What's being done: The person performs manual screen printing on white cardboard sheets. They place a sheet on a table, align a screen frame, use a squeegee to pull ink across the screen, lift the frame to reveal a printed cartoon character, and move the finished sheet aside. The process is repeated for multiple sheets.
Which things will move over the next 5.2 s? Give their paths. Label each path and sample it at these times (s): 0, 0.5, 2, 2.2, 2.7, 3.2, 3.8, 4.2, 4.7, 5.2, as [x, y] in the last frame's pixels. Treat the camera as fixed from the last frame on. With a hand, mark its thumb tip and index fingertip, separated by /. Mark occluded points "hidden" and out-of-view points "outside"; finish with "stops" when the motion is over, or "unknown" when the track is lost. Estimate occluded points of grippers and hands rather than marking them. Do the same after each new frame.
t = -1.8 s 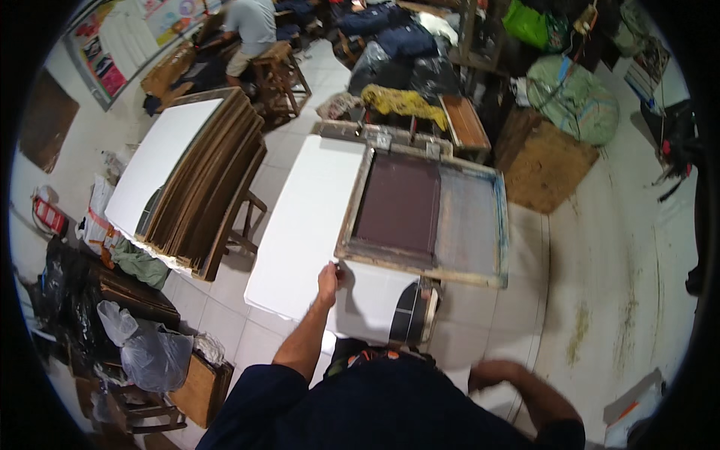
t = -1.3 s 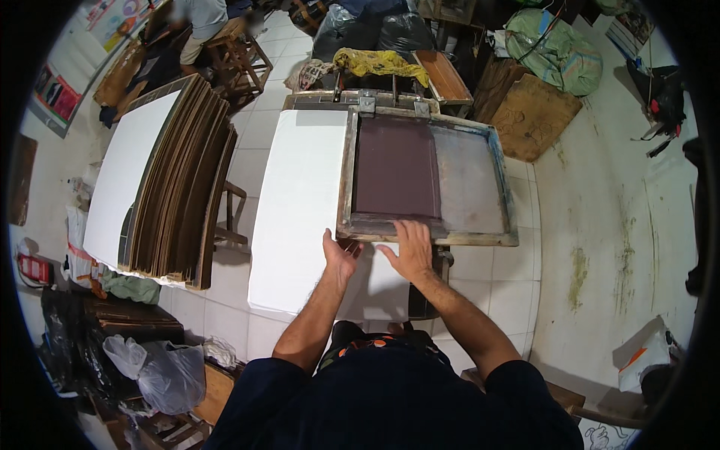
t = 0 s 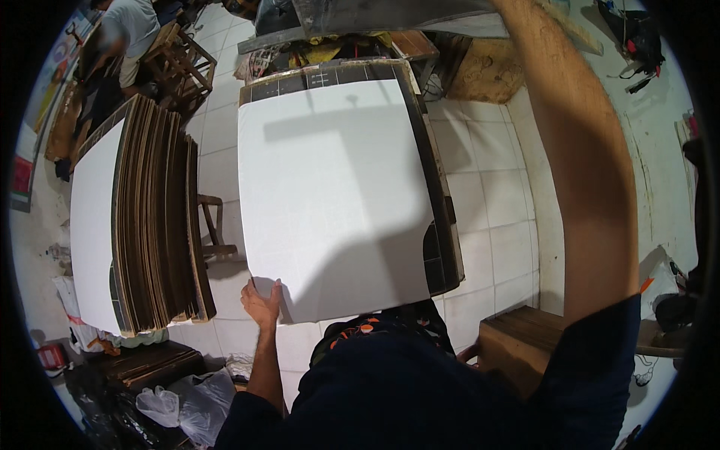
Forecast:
wooden screen printing frame: [433, 16] [427, 18] [419, 38] [427, 99] [410, 145] stops
ink-stained squeegee: hidden hidden [412, 12] [422, 112] [397, 200] [368, 98] [392, 156] [373, 99] [400, 206] [401, 207]
board with white sheet: [341, 193] [338, 201] [320, 198] stops
left hand: [277, 281]/[248, 278] [274, 285]/[252, 289] [318, 186]/[275, 155] [364, 170]/[321, 134] [356, 245]/[331, 219] unknown
right hand: outside outside [382, 13]/[433, 5] [389, 128]/[424, 108] [384, 208]/[388, 193] [368, 104]/[362, 93] [391, 158]/[385, 149] [371, 105]/[368, 95] [402, 216]/[394, 201] [404, 219]/[395, 208]

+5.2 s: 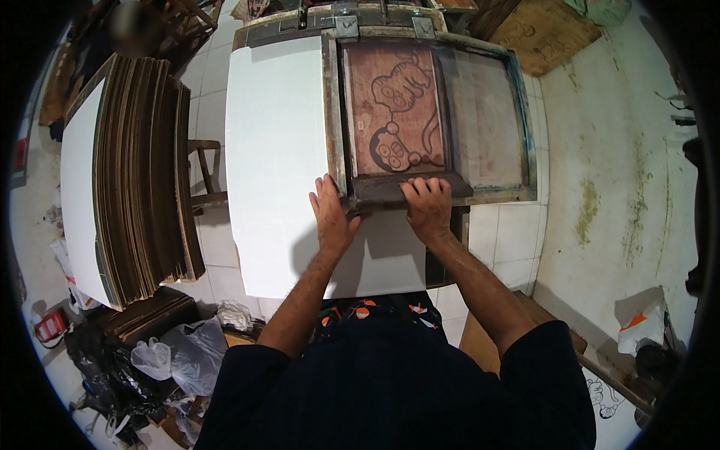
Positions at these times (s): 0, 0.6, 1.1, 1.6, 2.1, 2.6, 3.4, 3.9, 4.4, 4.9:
wooden screen printing frame: [433, 118] [436, 118] [435, 117] [432, 114] [431, 114] [435, 117] [452, 115] [468, 123] [476, 132] [474, 125]
ink-stained squeegee: [412, 188] [418, 179] [412, 178] [389, 33] [391, 36] [410, 156] [447, 200] stops
board with white sheet: [315, 166] [315, 166] [315, 166] [315, 166] [315, 166] [315, 166] [315, 166] [346, 205] [404, 216] [467, 248]
left hand: [357, 216]/[327, 176] [356, 215]/[325, 176] [356, 215]/[325, 176] [353, 224]/[326, 184] [355, 224]/[327, 185] [353, 220]/[326, 179] [367, 205]/[360, 172] [365, 198]/[346, 145] [355, 196]/[339, 153] [345, 186]/[330, 146]
right hand: [412, 199]/[405, 186] [414, 178]/[409, 165] [409, 183]/[406, 171] [391, 42]/[390, 29] [398, 49]/[391, 36] [416, 175]/[405, 159] [433, 280]/[435, 278] [405, 267]/[394, 268] [470, 269]/[457, 266] [519, 302]/[509, 297]

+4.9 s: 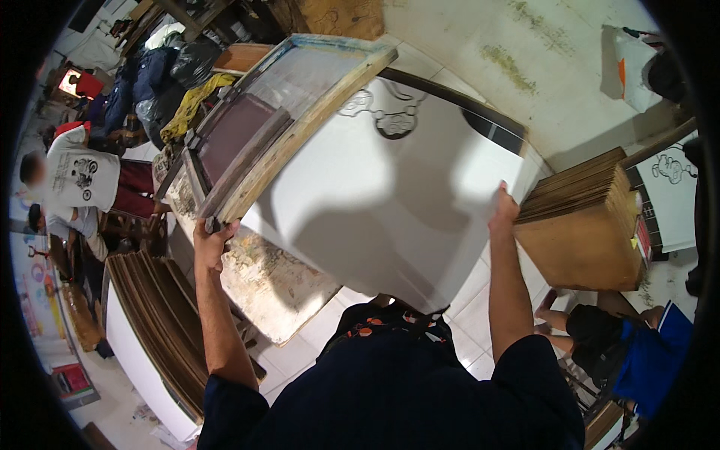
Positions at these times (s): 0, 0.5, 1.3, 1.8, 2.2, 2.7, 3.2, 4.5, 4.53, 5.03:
wooden screen printing frame: [276, 118] [283, 122] [281, 149] [286, 158] [292, 176] hidden hidden hidden hidden hidden
board with white sheet: [382, 186] [527, 128] [498, 123] [493, 118] [472, 62] [432, 12] [428, 10] [438, 13] stops
left hand: [236, 222]/[219, 210] [246, 231]/[227, 215] [266, 257]/[245, 244] [241, 279]/[243, 269] [253, 306]/[259, 294] unknown
right hand: [503, 179]/[497, 186] [626, 183]/[620, 187] [516, 98]/[523, 105] [543, 143]/[549, 146] [520, 57]/[528, 56] outside outside outside outside outside

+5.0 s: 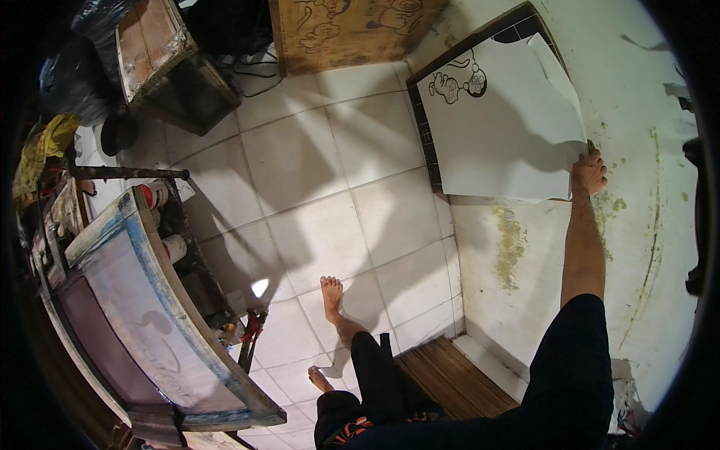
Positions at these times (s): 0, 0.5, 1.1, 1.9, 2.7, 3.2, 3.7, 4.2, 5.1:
board with white sheet: [501, 115] [492, 121] [292, 449] stops
board with white sheet: hidden hidden hidden hidden hidden hidden [91, 409] [98, 379] [144, 347]
right hand: [581, 156]/[591, 151] [554, 172]/[569, 162] [202, 406]/[182, 395] unknown

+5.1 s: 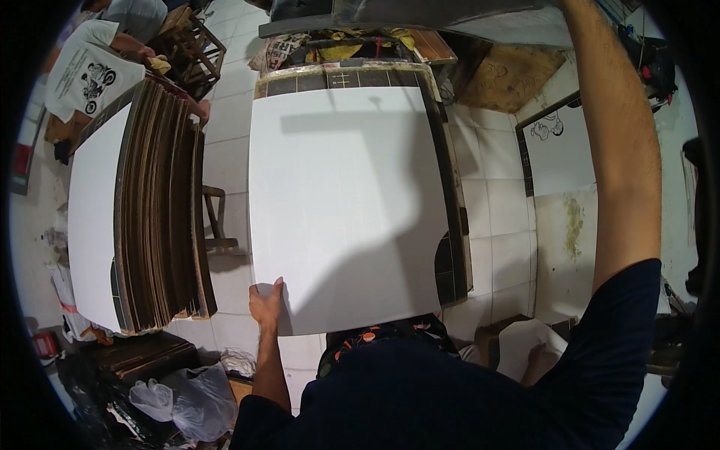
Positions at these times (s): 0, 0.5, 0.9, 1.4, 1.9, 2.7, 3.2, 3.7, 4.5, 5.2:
wooden screen printing frame: [461, 18] [458, 10] [469, 115] [433, 158] [426, 157] [425, 157] [427, 158] [425, 160] [433, 158] [427, 158]
ink-stained squeegee: hidden hidden [469, 112] [414, 201] [412, 174] [390, 98] [401, 129] [406, 157] [420, 211] [403, 127]
board with white sheet: [354, 202] [353, 195] [333, 204] stops
left hand: [281, 281]/[256, 287] [278, 271]/[255, 278] [347, 169]/[374, 151] [365, 239]/[342, 236] [381, 252]/[344, 220] [382, 260]/[345, 226] [382, 258]/[345, 224] [381, 254]/[346, 222] [372, 246]/[345, 214] [373, 251]/[344, 219]
right hand: outside outside [443, 122]/[477, 99] [405, 206]/[410, 192] [407, 178]/[409, 170] [392, 102]/[390, 93] [400, 132]/[397, 120] [408, 164]/[401, 150] [421, 209]/[417, 200] [402, 133]/[401, 123]

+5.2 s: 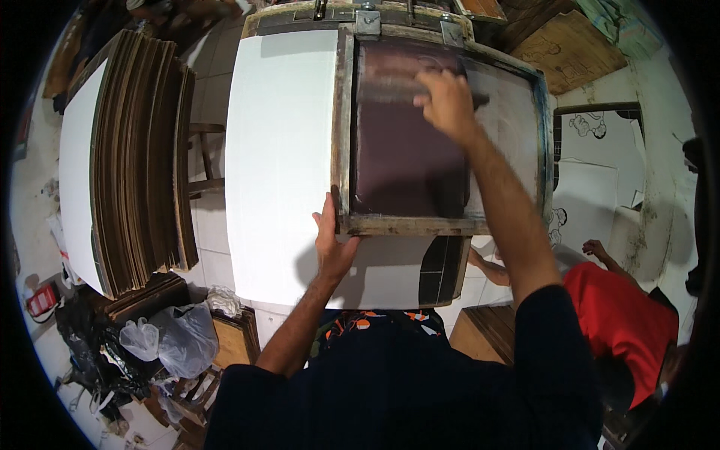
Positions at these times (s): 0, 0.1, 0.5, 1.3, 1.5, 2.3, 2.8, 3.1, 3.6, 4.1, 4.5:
wooden screen printing frame: [444, 135] [447, 135] [448, 134] [593, 87] [601, 71] outside outside outside outside outside [589, 3]
ink-stained squeegee: [422, 90] [419, 51] [421, 152] hidden hidden hidden hidden hidden hidden hidden hidden
board with white sheet: [83, 169] [83, 169] [83, 169] [83, 169] [80, 162] [144, 207] [248, 185] [341, 182] [347, 166] [348, 162] [348, 173]
left hand: [357, 233]/[328, 194] [358, 235]/[328, 196] [359, 234]/[329, 195] [113, 204]/[106, 197] [115, 253]/[107, 245] [129, 274]/[108, 268] [177, 280]/[187, 281] [240, 219]/[230, 223] [252, 211]/[232, 215] [250, 205]/[230, 211] [272, 184]/[242, 173]
right hand: [419, 97]/[419, 84] [415, 60]/[417, 46] [426, 161]/[422, 147] unknown

